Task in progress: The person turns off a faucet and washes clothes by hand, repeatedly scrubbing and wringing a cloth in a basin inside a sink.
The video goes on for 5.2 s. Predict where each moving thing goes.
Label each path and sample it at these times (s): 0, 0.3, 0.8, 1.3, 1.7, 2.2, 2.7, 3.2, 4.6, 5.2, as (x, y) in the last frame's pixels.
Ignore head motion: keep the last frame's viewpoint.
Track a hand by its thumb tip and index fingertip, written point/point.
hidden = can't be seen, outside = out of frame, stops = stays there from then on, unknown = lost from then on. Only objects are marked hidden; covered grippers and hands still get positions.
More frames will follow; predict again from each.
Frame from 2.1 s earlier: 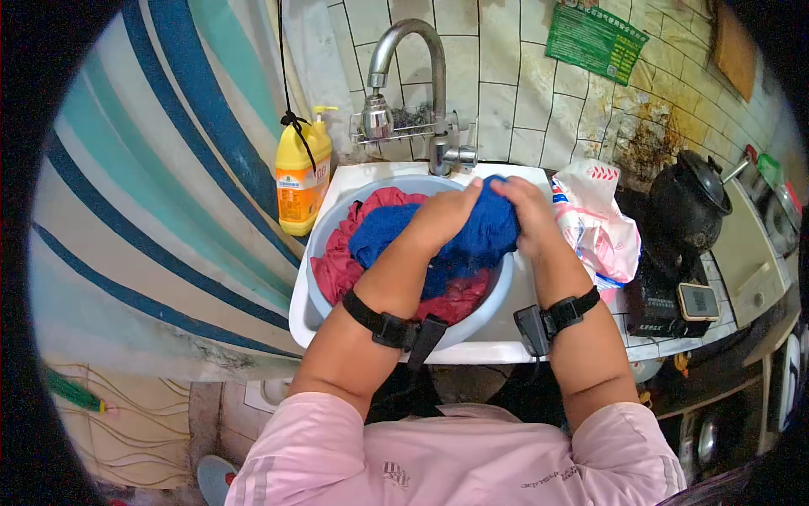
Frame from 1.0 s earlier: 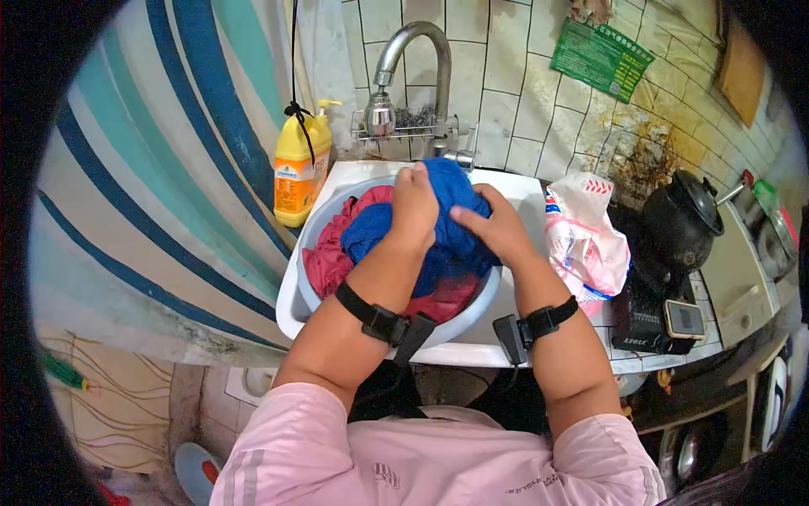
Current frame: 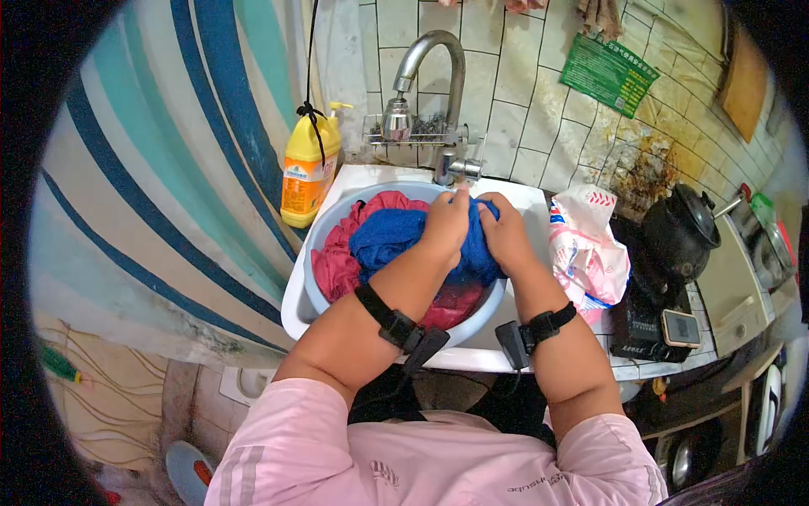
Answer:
blue cloth: (407, 237) (400, 234) (410, 233) (412, 236) (453, 236) (406, 232) (407, 233) (405, 233) (446, 250) (437, 257)
left hand: (464, 182)/(469, 199) (451, 185)/(464, 196) (466, 183)/(474, 197) (489, 195)/(489, 208) (435, 170)/(439, 179) (468, 189)/(477, 200) (476, 193)/(484, 204) (469, 192)/(485, 202) (455, 206)/(446, 189) (448, 193)/(441, 180)
right hand: (480, 201)/(482, 198) (463, 207)/(471, 207) (477, 204)/(484, 203) (490, 197)/(494, 202) (474, 209)/(483, 207) (482, 192)/(488, 205) (470, 200)/(479, 211) (474, 200)/(480, 211) (472, 256)/(467, 231) (462, 294)/(449, 268)

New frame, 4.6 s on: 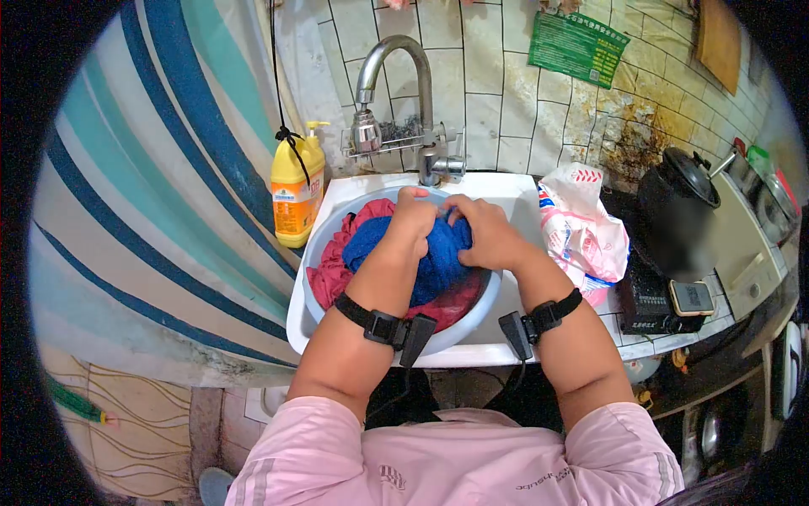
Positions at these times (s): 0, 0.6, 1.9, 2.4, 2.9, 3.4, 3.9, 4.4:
blue cloth: (436, 250) (429, 258) (453, 237) (395, 238) (389, 238) (390, 239) (391, 237) (397, 238)
left hand: (440, 205)/(429, 190) (430, 194)/(422, 182) (451, 178)/(455, 188) (460, 186)/(465, 200) (438, 182)/(456, 194) (450, 188)/(467, 199) (450, 190)/(460, 201) (460, 192)/(470, 206)
right hand: (462, 252)/(453, 228) (459, 292)/(442, 267) (476, 185)/(481, 183) (470, 187)/(478, 193) (444, 202)/(454, 199) (444, 205)/(457, 208) (453, 200)/(462, 203) (471, 191)/(480, 199)

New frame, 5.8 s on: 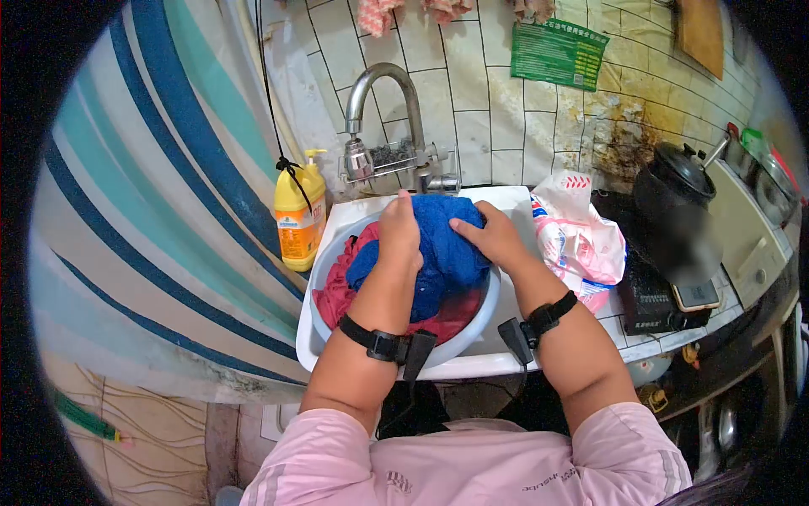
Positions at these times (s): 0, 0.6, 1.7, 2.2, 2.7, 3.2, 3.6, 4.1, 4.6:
blue cloth: (440, 250) (441, 245) (442, 258) (427, 264) (430, 262) (457, 257) (450, 263) (397, 259) (396, 258)
left hand: (403, 188)/(420, 202) (434, 192)/(431, 204) (453, 237)/(454, 234) (420, 206)/(429, 203) (431, 209)/(437, 206) (470, 223)/(467, 234) (443, 200)/(445, 211) (454, 207)/(461, 218) (451, 209)/(459, 215)
right hand: (461, 217)/(472, 218) (503, 184)/(498, 185) (496, 194)/(489, 188) (461, 289)/(446, 272) (472, 309)/(455, 293) (484, 197)/(479, 192) (457, 221)/(465, 213) (460, 206)/(472, 210) (459, 204)/(470, 216)

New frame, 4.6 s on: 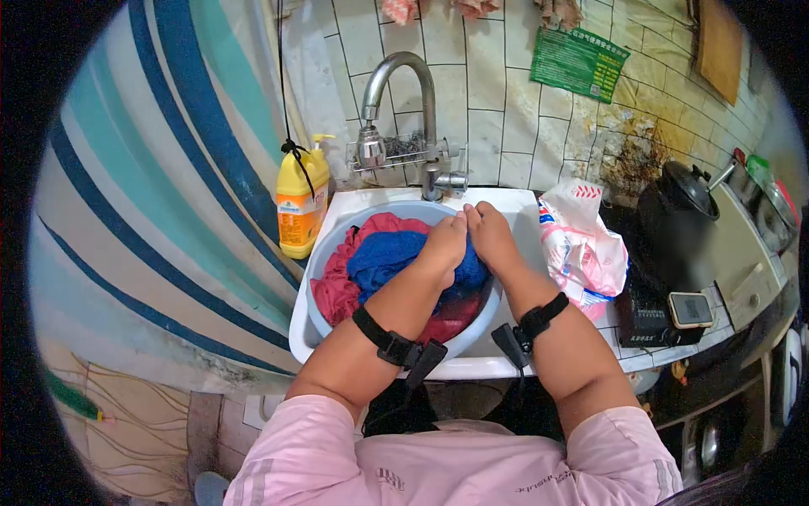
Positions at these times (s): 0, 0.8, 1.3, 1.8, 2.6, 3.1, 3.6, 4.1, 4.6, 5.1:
left hand: (460, 207)/(466, 214) (451, 207)/(462, 213) (463, 207)/(470, 217) (441, 199)/(452, 206) (462, 205)/(472, 218) (446, 201)/(463, 207) (445, 201)/(462, 209) (450, 206)/(463, 212) (471, 207)/(475, 223) (461, 205)/(471, 214)
right hand: (468, 203)/(478, 216) (461, 219)/(468, 222) (474, 204)/(477, 215) (450, 221)/(459, 216) (475, 203)/(475, 203) (452, 214)/(461, 215) (453, 216)/(460, 216) (459, 213)/(463, 210) (476, 208)/(476, 212) (471, 202)/(478, 216)

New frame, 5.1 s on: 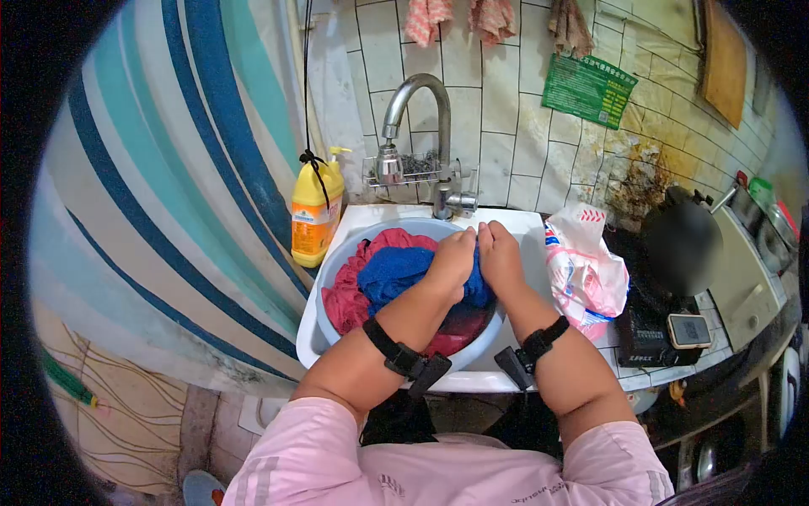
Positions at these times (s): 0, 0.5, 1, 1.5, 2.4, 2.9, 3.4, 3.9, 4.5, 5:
blue cloth: (404, 268) (401, 268) (399, 269) (461, 273) (456, 276) (452, 265) (448, 264) (444, 268) (454, 258) (447, 277)
left hand: (472, 224)/(481, 233) (465, 222)/(480, 232) (459, 221)/(478, 233) (463, 207)/(472, 218) (456, 251)/(441, 221) (444, 214)/(444, 198) (435, 218)/(442, 205) (434, 215)/(443, 206) (418, 224)/(409, 203) (413, 215)/(417, 203)
right hand: (481, 223)/(487, 235) (462, 232)/(477, 244) (462, 239)/(472, 253) (499, 218)/(501, 234) (495, 225)/(508, 225) (499, 223)/(509, 215) (476, 253)/(480, 241) (465, 260)/(471, 243) (515, 210)/(512, 217) (478, 261)/(482, 259)

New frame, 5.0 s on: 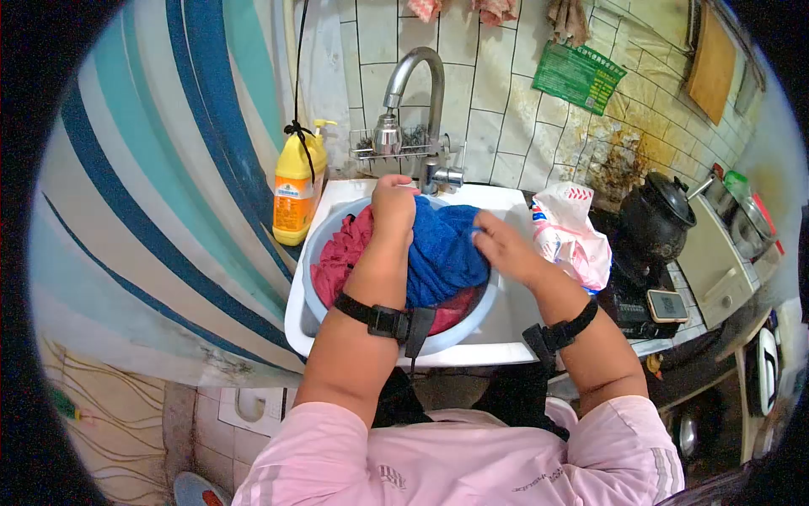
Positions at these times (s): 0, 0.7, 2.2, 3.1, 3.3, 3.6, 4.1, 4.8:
blue cloth: (441, 250) (447, 251) (447, 278) (452, 271) (453, 269) (448, 257) (454, 269) (455, 266)
left hand: (405, 189)/(408, 177) (439, 199)/(435, 189) (442, 190)/(453, 199) (454, 194)/(466, 207) (468, 196)/(472, 208) (433, 183)/(437, 188) (460, 196)/(468, 213) (458, 194)/(468, 207)
right hand: (474, 234)/(477, 232) (467, 307)/(460, 294) (449, 200)/(457, 201) (466, 195)/(469, 206) (473, 196)/(473, 206) (457, 200)/(464, 212) (471, 195)/(472, 208) (470, 192)/(472, 208)

